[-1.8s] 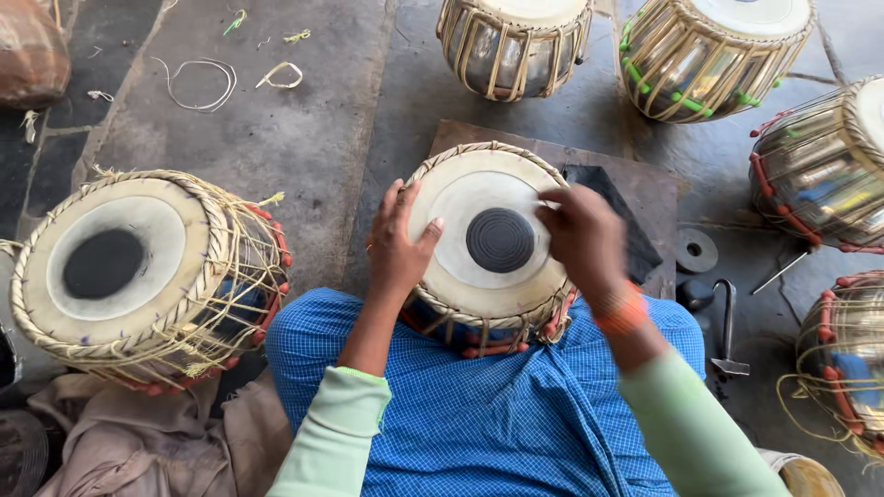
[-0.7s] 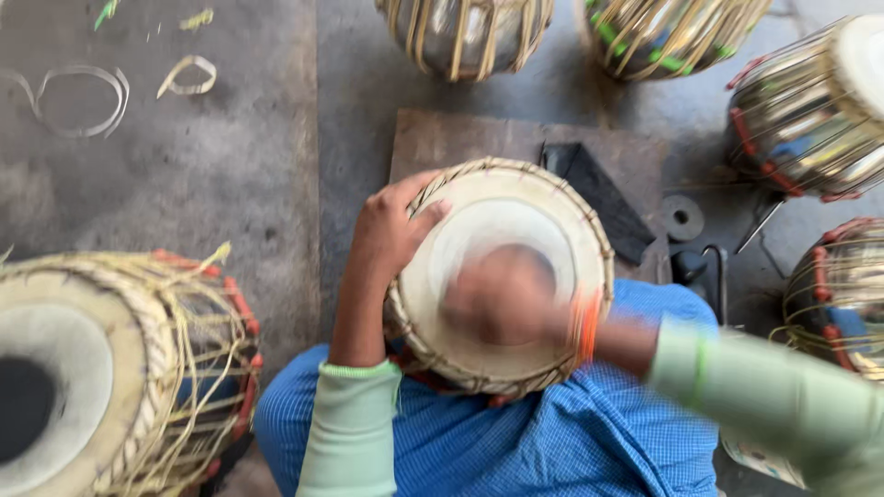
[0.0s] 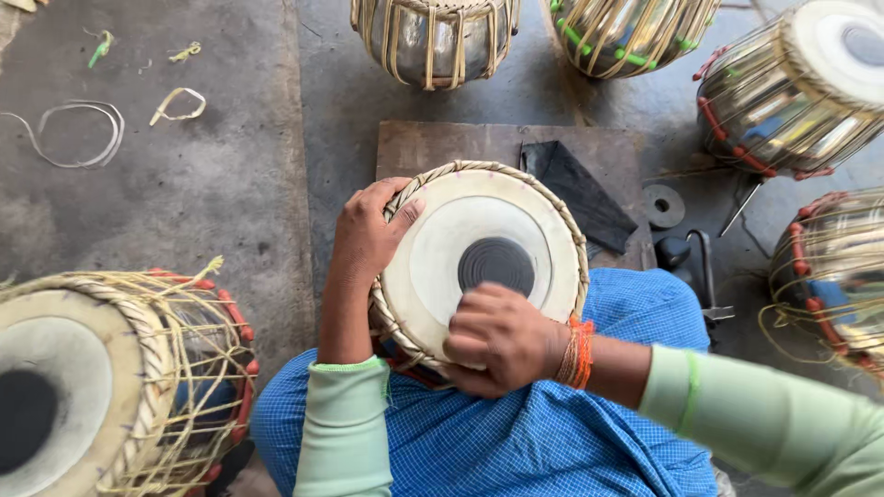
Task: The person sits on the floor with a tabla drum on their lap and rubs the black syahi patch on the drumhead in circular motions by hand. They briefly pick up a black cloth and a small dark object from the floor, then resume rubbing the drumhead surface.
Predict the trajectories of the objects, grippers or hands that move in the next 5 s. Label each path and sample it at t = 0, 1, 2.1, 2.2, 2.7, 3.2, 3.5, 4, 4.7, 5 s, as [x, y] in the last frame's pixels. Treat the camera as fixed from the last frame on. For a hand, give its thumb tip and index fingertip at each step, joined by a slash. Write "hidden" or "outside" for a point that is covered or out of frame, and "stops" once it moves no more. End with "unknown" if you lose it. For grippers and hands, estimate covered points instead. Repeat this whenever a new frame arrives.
right hand: [452, 314]/[464, 303] [442, 298]/[455, 287] [469, 274]/[484, 261] [470, 279]/[481, 266] [456, 276]/[459, 264] [447, 259]/[446, 244] [439, 246]/[450, 243] [453, 233]/[459, 229] [472, 306]/[484, 299] [475, 315]/[482, 301]

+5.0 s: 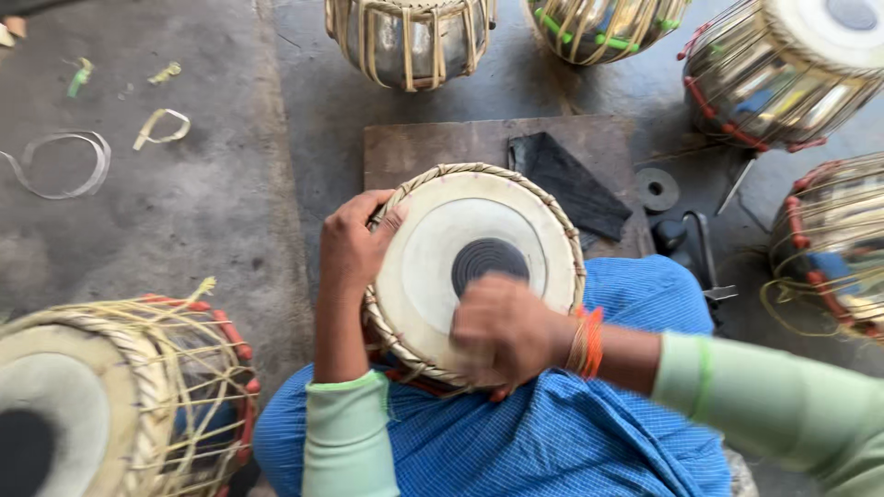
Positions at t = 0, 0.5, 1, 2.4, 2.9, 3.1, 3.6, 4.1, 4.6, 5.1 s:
left hand: [405, 203]/[393, 191] [404, 201]/[394, 191] [402, 201]/[394, 191] [400, 201]/[394, 193] [385, 199]/[365, 215] [404, 199]/[366, 180] [430, 217]/[407, 186] [432, 220]/[404, 190] [428, 220]/[397, 192] [425, 221]/[395, 194]
right hand: [473, 316]/[478, 301] [459, 253]/[477, 244] [464, 297]/[478, 284] [436, 287]/[437, 273] [440, 259]/[464, 251] [454, 290]/[471, 278] [465, 248]/[479, 248] [469, 299]/[490, 289] [472, 274]/[488, 267] [460, 285]/[480, 270]

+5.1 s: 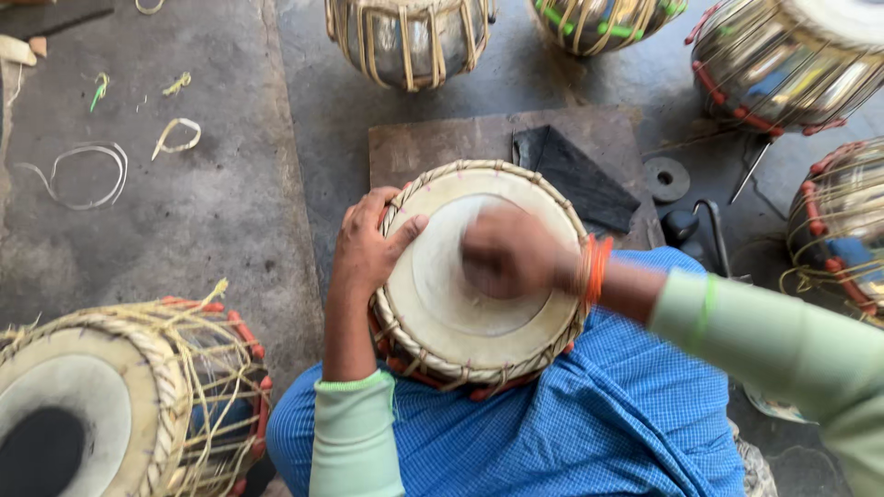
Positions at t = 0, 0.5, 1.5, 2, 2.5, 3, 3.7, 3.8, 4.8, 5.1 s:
left hand: [429, 217]/[399, 192] [427, 216]/[397, 194] [423, 211]/[399, 196] [420, 208]/[399, 198] stops
right hand: [464, 281]/[484, 265] [456, 298]/[472, 278] [442, 286]/[453, 276] [444, 260]/[456, 250] [444, 263]/[457, 257] [443, 280]/[455, 270] [450, 284]/[459, 272] [445, 248]/[460, 241] [453, 264]/[458, 254] [459, 288]/[456, 271]

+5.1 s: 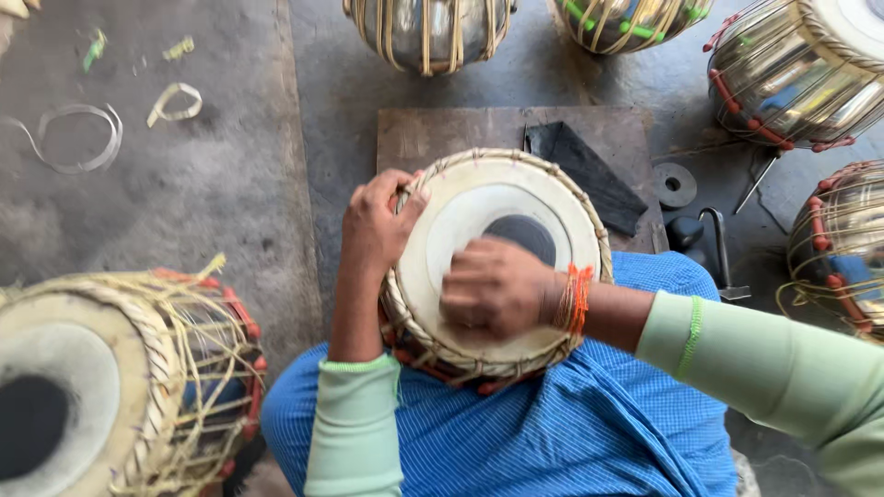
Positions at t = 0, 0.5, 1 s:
right hand: [463, 280]/[462, 263] [457, 234]/[468, 230] [454, 292]/[466, 271]

